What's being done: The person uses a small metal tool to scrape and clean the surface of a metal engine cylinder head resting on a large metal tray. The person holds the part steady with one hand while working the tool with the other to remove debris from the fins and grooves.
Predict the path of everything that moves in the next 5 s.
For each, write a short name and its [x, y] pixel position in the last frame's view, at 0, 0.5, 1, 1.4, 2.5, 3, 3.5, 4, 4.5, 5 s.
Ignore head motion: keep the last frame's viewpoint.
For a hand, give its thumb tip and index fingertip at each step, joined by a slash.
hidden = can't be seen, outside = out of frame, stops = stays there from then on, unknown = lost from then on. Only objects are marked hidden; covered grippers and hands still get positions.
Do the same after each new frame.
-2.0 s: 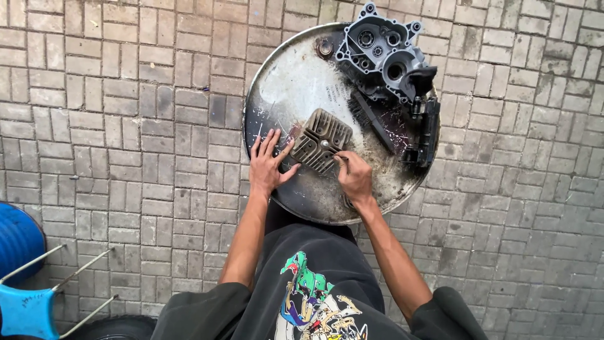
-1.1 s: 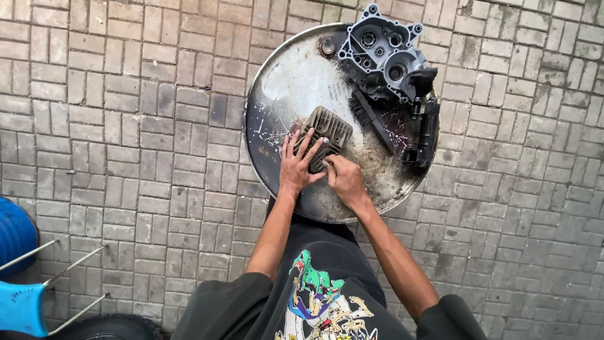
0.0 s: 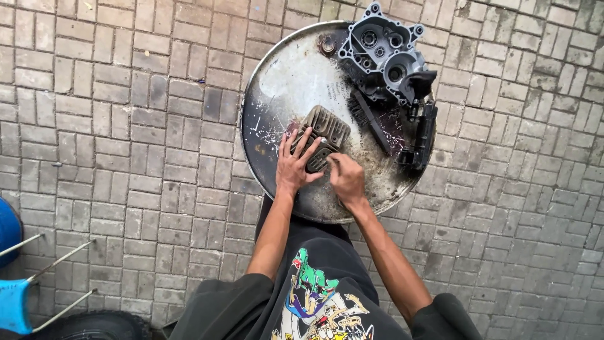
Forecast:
small thin metal scraping tool: [330, 159] [326, 159] [326, 160] [325, 161] [326, 165] [331, 158] [338, 151] [337, 151] [334, 157] [358, 168]
right hand: [328, 160]/[328, 159] [323, 159]/[323, 159] [322, 161]/[323, 161] [328, 161]/[325, 160] [325, 165]/[323, 164] [332, 158]/[330, 158] [339, 154]/[338, 153] [338, 153]/[336, 154] [332, 157]/[331, 157] [353, 161]/[350, 164]

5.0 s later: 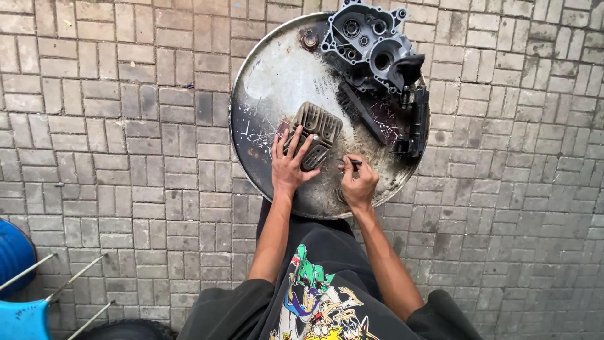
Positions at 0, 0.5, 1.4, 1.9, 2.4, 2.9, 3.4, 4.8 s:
small thin metal scraping tool: [352, 163] [337, 164] [326, 161] [323, 161] [329, 158] [332, 157] [330, 158] [323, 166]
right hand: [346, 157]/[343, 160] [335, 157]/[334, 157] [322, 160]/[322, 161] [321, 161]/[321, 163] [328, 158]/[327, 158] [330, 156]/[327, 156] [328, 158]/[327, 158] [320, 162]/[321, 163]

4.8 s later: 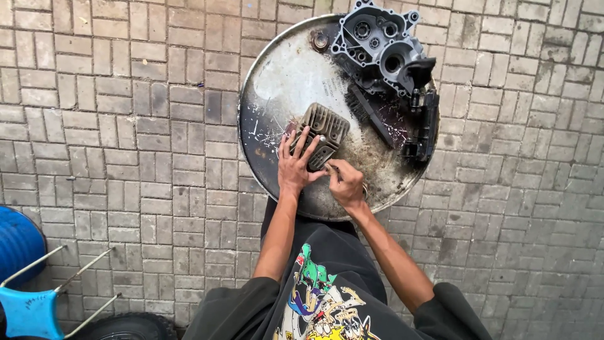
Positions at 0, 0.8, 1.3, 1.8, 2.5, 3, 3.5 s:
small thin metal scraping tool: [329, 167] [330, 167] [333, 163] [331, 163] [340, 157] [343, 161] [351, 157]
right hand: [327, 164]/[328, 165] [328, 166]/[327, 167] [332, 162]/[331, 162] [329, 162]/[328, 162] [338, 157]/[337, 157] [339, 159]/[339, 159] [354, 155]/[346, 154]

